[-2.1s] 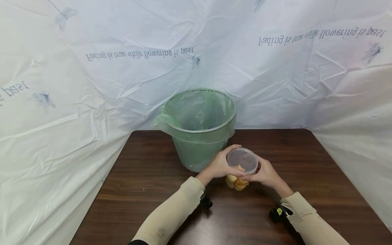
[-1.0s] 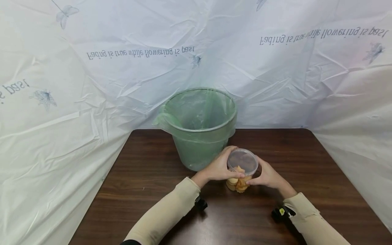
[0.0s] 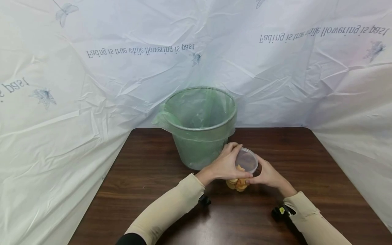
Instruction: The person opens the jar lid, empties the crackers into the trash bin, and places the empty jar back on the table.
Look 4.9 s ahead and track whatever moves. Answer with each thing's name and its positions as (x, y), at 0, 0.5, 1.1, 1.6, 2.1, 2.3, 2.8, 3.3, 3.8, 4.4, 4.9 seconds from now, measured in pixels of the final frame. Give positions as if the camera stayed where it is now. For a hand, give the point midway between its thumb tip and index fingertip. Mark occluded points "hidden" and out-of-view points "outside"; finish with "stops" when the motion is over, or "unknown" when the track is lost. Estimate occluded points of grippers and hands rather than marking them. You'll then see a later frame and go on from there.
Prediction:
clear plastic jar of crackers: (241, 176) (241, 176) (242, 176) (244, 177) (243, 176) (243, 176) (244, 178) (241, 176) (248, 182) stops
clear round jar lid: (244, 161) (245, 161) (246, 160) (249, 161) (248, 161) (248, 160) (249, 162) (247, 162) (254, 168) stops
left hand: (249, 160) (250, 160) (252, 160) (255, 161) (254, 162) (253, 163) (254, 164) (252, 164) (260, 170) stops
right hand: (248, 167) (248, 167) (250, 167) (251, 167) (249, 167) (248, 166) (250, 167) (248, 168) (256, 172) stops

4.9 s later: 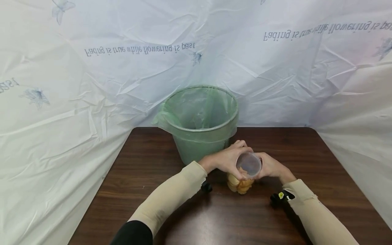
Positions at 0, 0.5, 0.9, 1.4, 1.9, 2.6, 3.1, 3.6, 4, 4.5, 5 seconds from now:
left hand: (253, 169) (253, 170) (254, 172) (254, 172) (254, 171) (245, 166) (246, 167) (251, 168) stops

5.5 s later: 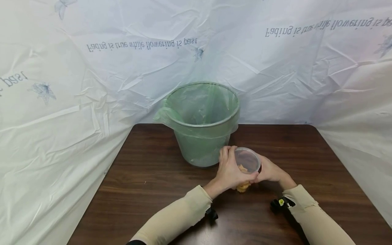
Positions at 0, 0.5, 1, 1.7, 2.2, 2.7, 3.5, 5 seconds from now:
left hand: (250, 160) (250, 161) (248, 161) (248, 162) (248, 162) (248, 162) (247, 159) (242, 160)

